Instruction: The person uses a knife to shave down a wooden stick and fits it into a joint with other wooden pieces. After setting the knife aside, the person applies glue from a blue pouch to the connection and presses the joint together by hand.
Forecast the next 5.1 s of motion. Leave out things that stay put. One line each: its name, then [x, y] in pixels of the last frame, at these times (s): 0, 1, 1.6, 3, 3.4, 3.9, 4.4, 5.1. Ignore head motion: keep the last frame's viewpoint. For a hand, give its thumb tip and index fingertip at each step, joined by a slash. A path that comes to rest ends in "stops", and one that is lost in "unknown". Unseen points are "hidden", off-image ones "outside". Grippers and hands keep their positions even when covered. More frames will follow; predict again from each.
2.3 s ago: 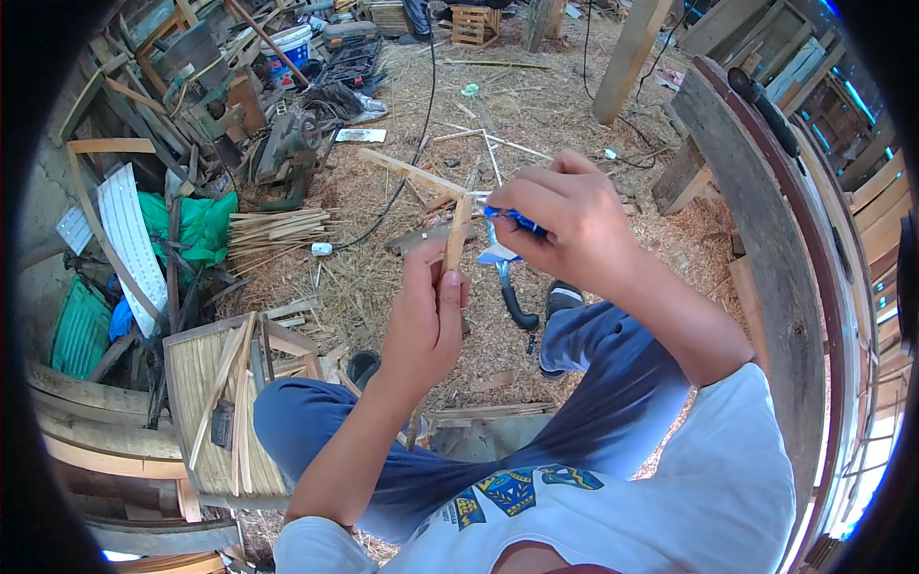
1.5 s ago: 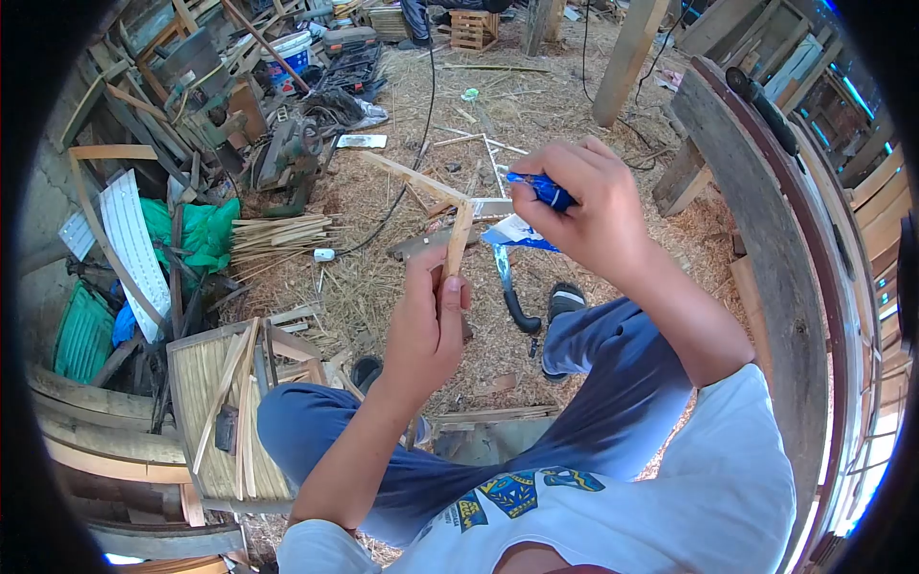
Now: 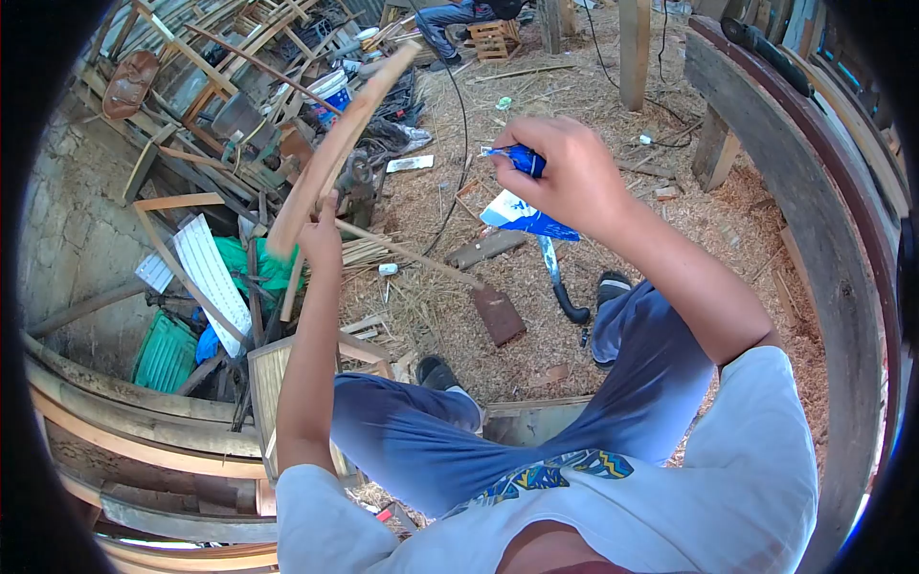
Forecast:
joined wooden stick frame: [327, 215] [327, 218] [374, 214] [379, 218] [375, 219] [362, 218] [346, 221] [363, 226]
blue and white glue pouch: [523, 208] [475, 251] [461, 269] [462, 280] [463, 275] [453, 279] [436, 265] [441, 273]
left hand: [332, 194]/[327, 196] [358, 216]/[363, 213] [386, 222]/[391, 216] [393, 228]/[397, 223] [389, 227]/[391, 222] [377, 227]/[383, 221] [358, 228]/[368, 223] [376, 231]/[384, 230]
right hand: [501, 163]/[510, 152] [461, 228]/[458, 218] [441, 257]/[438, 246] [446, 273]/[438, 269] [442, 264]/[435, 250] [439, 272]/[430, 263] [421, 251]/[410, 241] [434, 266]/[421, 259]

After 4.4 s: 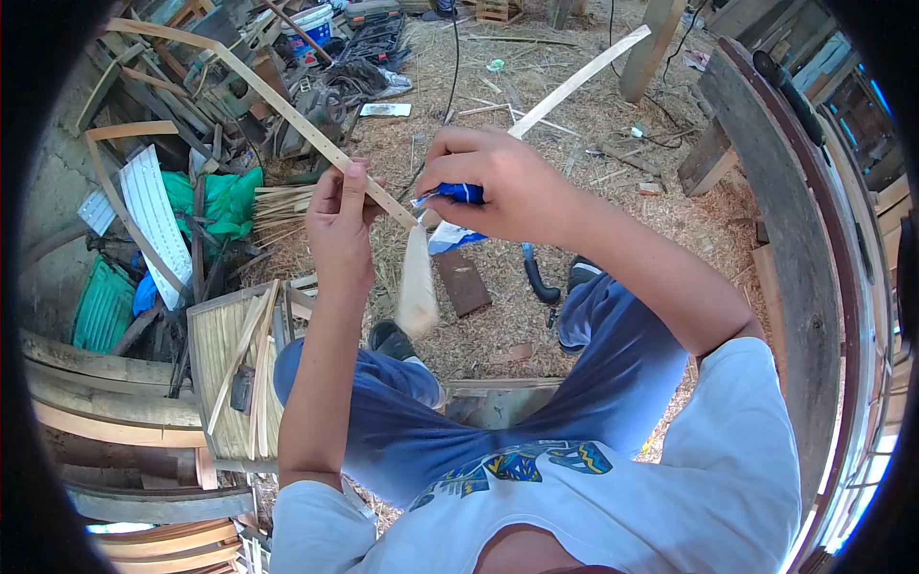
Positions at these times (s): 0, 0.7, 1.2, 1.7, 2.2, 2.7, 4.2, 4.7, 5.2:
joined wooden stick frame: [336, 156] [352, 167] [323, 169] [298, 193] [189, 256] [136, 358] [290, 126] [429, 86] [438, 104]
blue and white glue pouch: [457, 230] [457, 241] [476, 264] [474, 267] [424, 263] [265, 303] [232, 324] stops
left hand: [352, 167]/[363, 163] [369, 175]/[376, 176] [339, 174]/[351, 176] [298, 186]/[314, 183] [187, 236]/[202, 239] [121, 343]/[133, 334] [301, 101]/[319, 115] [431, 108]/[438, 118] [433, 130]/[436, 128]
right hand: [439, 209]/[429, 194] [449, 231]/[436, 219] [458, 255]/[448, 245] [460, 248]/[454, 234] [440, 236]/[438, 219] [279, 259]/[286, 252] [395, 147]/[392, 147] [502, 62]/[505, 54] [498, 80]/[490, 39]

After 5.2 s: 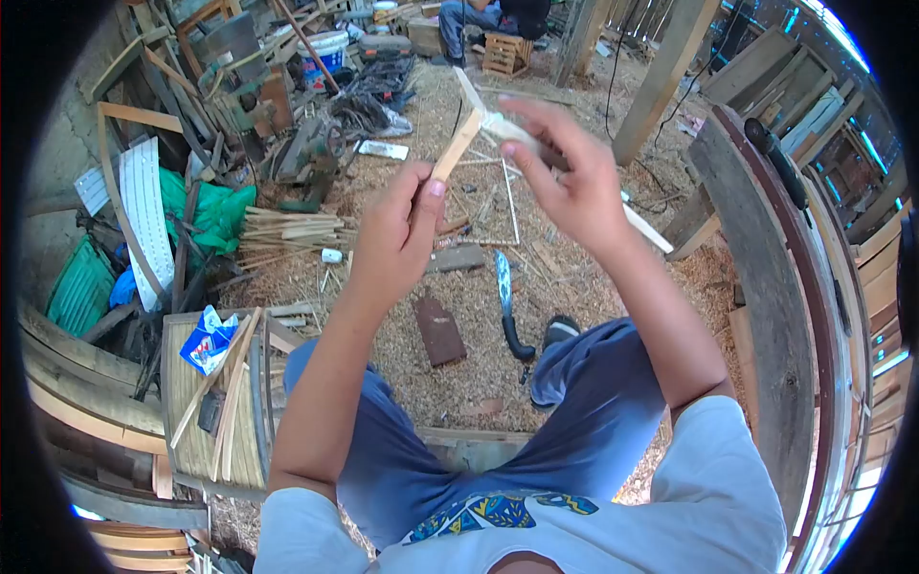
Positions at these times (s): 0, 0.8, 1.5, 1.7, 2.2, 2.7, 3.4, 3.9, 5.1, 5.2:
joined wooden stick frame: [447, 164] [401, 178] [399, 190] [402, 197] [406, 198] [405, 196] [391, 196] [407, 213] [429, 239] [430, 237]
left hand: [438, 188]/[440, 185] [397, 195]/[405, 187] [392, 211]/[399, 200] [396, 217]/[404, 206] [394, 220]/[402, 208] [392, 222]/[399, 212] [384, 221]/[383, 214] [401, 233]/[399, 217] [412, 255]/[414, 245] [412, 253]/[413, 243]
right hand: [508, 148]/[506, 106] [472, 159]/[429, 143] [457, 177]/[432, 138] [462, 185]/[441, 143] [463, 189]/[441, 149] [464, 193]/[427, 164] [461, 174]/[456, 119] [460, 198]/[444, 158] [490, 233]/[470, 215] [488, 229]/[472, 215]

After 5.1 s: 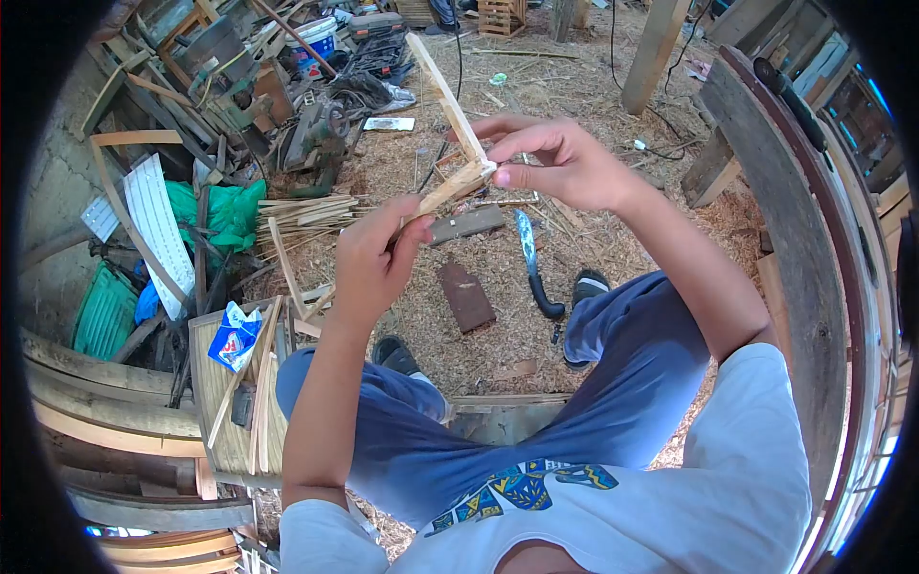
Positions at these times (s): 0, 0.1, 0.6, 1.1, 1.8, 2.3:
joined wooden stick frame: [435, 198] [436, 196] [433, 189] [435, 190] [434, 191] [435, 221]
left hand: [420, 218]/[421, 207] [420, 216]/[420, 205] [420, 212]/[419, 199] [423, 213]/[422, 200] [426, 217]/[423, 203] [434, 235]/[435, 208]
right hand: [498, 184]/[474, 168] [496, 181]/[477, 168] [493, 164]/[489, 144] [489, 169]/[478, 166] [494, 162]/[483, 179] [480, 203]/[485, 199]

